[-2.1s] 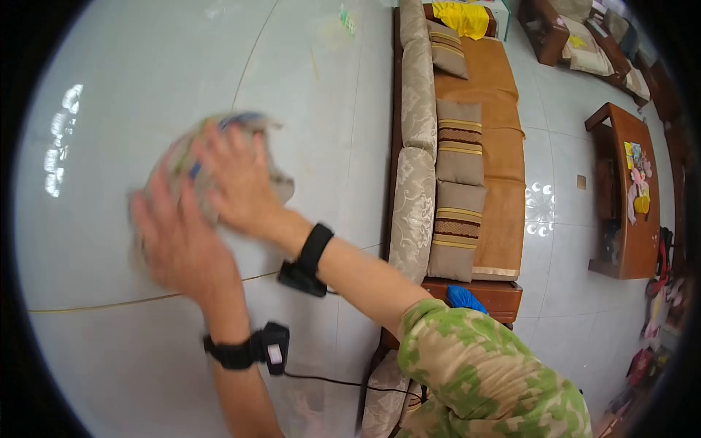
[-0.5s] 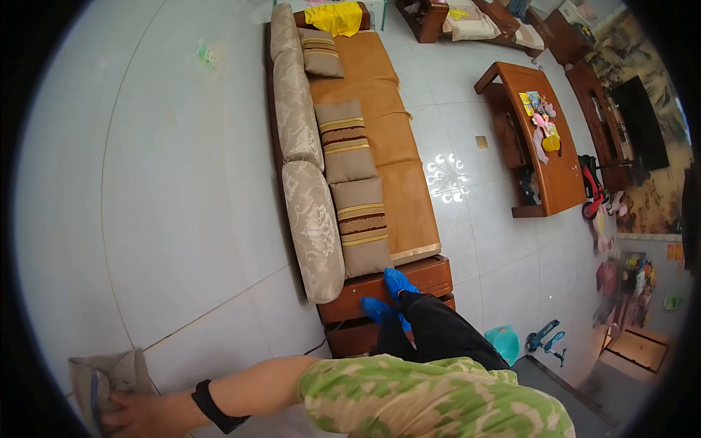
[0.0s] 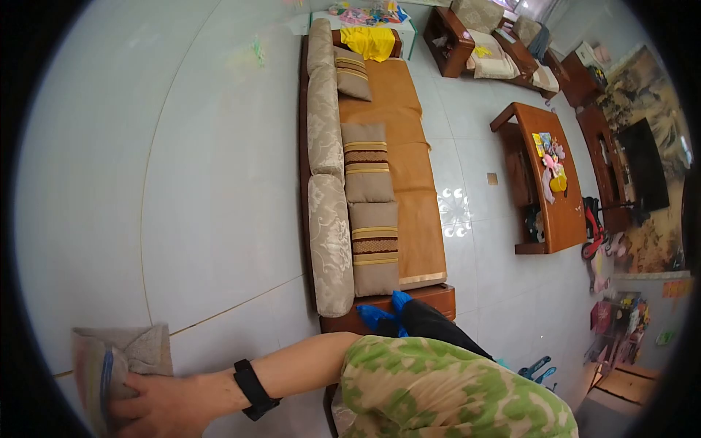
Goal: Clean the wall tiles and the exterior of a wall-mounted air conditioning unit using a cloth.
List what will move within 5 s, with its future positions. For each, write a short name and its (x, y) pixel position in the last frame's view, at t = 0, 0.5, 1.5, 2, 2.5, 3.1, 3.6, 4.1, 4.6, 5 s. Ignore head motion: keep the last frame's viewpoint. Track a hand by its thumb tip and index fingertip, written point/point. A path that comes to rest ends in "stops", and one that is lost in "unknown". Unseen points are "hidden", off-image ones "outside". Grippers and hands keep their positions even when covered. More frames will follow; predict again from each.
grey striped cloth: hidden (159, 329) (109, 181) (125, 170) (203, 194) (181, 143) (195, 58) outside hidden hidden

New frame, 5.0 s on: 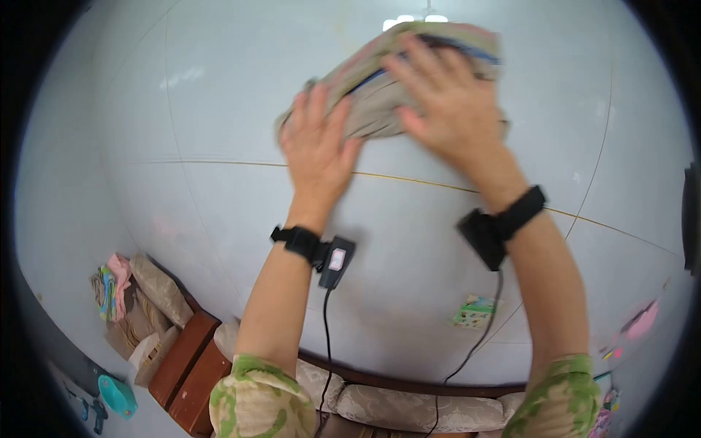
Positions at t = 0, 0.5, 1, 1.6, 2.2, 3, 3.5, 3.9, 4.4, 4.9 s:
grey striped cloth: (389, 85) (331, 194) (569, 167) (474, 8) (477, 35) hidden (680, 169) (621, 189) (578, 81) (549, 228)
left hand: (353, 137)/(346, 99) (319, 238)/(297, 217) (543, 183)/(560, 160) (443, 22)/outside (418, 78)/(408, 40) unknown
right hand: (409, 108)/(395, 64) (337, 216)/(316, 193) (577, 198)/(589, 163) (505, 33)/outside (480, 46)/(468, 8) unknown

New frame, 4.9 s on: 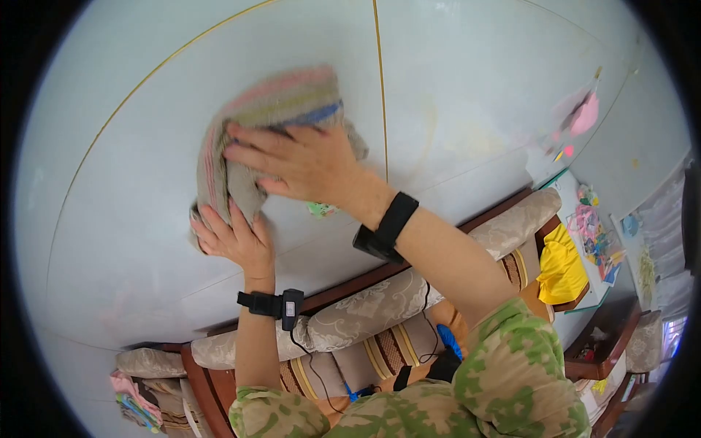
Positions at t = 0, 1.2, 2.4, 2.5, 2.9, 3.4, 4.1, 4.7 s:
grey striped cloth: (268, 142) (475, 69) (415, 35) (408, 31) (320, 140) (302, 203) (292, 245) (444, 134)
left hand: (256, 211)/(228, 196) (438, 44)/(443, 21) outside outside (280, 3)/outside unknown
right hand: (267, 171)/(231, 151) (464, 69)/(495, 34) outside (353, 47)/outside (300, 179)/(280, 155) (190, 98)/(143, 55) (296, 271)/(281, 239) (451, 142)/(438, 116)

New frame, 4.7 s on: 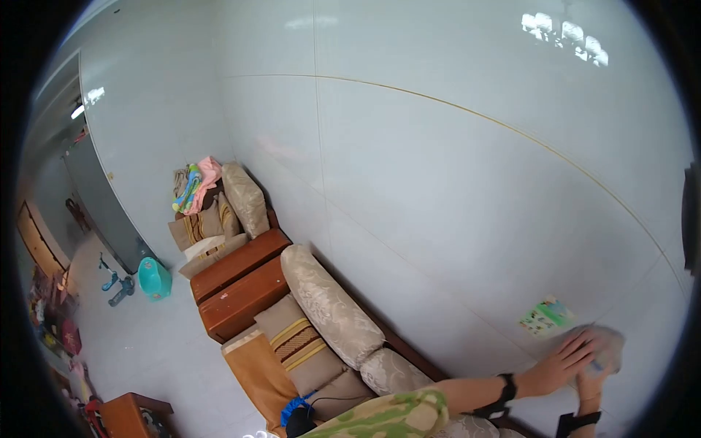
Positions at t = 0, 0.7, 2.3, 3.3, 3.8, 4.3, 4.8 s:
grey striped cloth: (595, 350) (650, 115) (633, 147) hidden hidden (583, 31) (509, 204)
left hand: (571, 368)/(590, 349) (648, 120)/(644, 89) (614, 160)/(606, 105) unknown
right hand: (589, 360)/(598, 340) (629, 132)/(636, 105) (600, 199)/(599, 166) unknown

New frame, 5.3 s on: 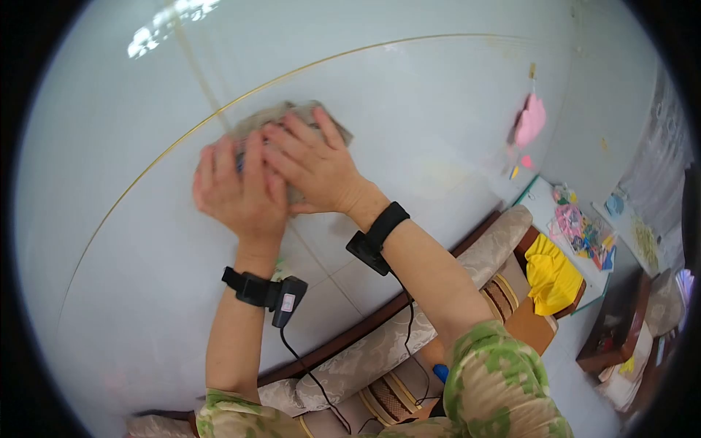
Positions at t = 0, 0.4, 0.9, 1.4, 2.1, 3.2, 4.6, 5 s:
grey striped cloth: (279, 142) (363, 224) (330, 86) (433, 141) (430, 155) (454, 142) (490, 96) (513, 44)
left hand: (270, 160)/(257, 133) (363, 237)/(367, 219) (273, 67)/(271, 43) (427, 142)/(425, 124) (429, 169)/(417, 150) (461, 149)/(447, 141) (491, 105)/(484, 92) (518, 46)/(515, 35)
right hand: (281, 198)/(262, 158) (338, 255)/(356, 223) (283, 121)/(313, 63) (406, 165)/(433, 138) (420, 179)/(436, 159) (452, 167)/(452, 153) (499, 117)/(496, 102) (513, 60)/(514, 45)

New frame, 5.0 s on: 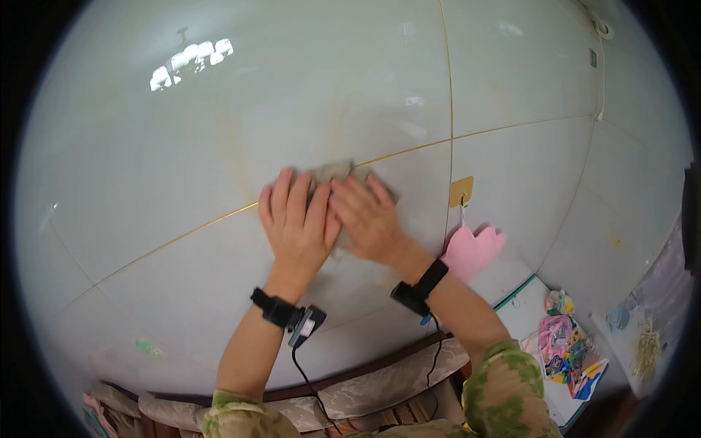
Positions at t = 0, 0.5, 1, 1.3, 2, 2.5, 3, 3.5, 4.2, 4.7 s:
grey striped cloth: (331, 195) (394, 44) (400, 212) (263, 185) (288, 56) (459, 55) (139, 37) (125, 305) (248, 235) (269, 334)
left hand: (329, 203)/(324, 181) outside (403, 226)/(404, 205) (247, 191)/(240, 166) (292, 58)/(269, 30) (474, 86)/(463, 53) (108, 59)/(102, 42) (140, 338)/(126, 325) (280, 274)/(227, 229) (274, 360)/(257, 339)
right hand: (344, 218)/(334, 195) (409, 43)/outside (386, 239)/(410, 210) (271, 224)/(252, 177) (302, 106)/(284, 47) (456, 85)/(478, 58) (147, 46)/(135, 8) (141, 333)/(126, 321) (271, 277)/(243, 255) (280, 355)/(270, 343)

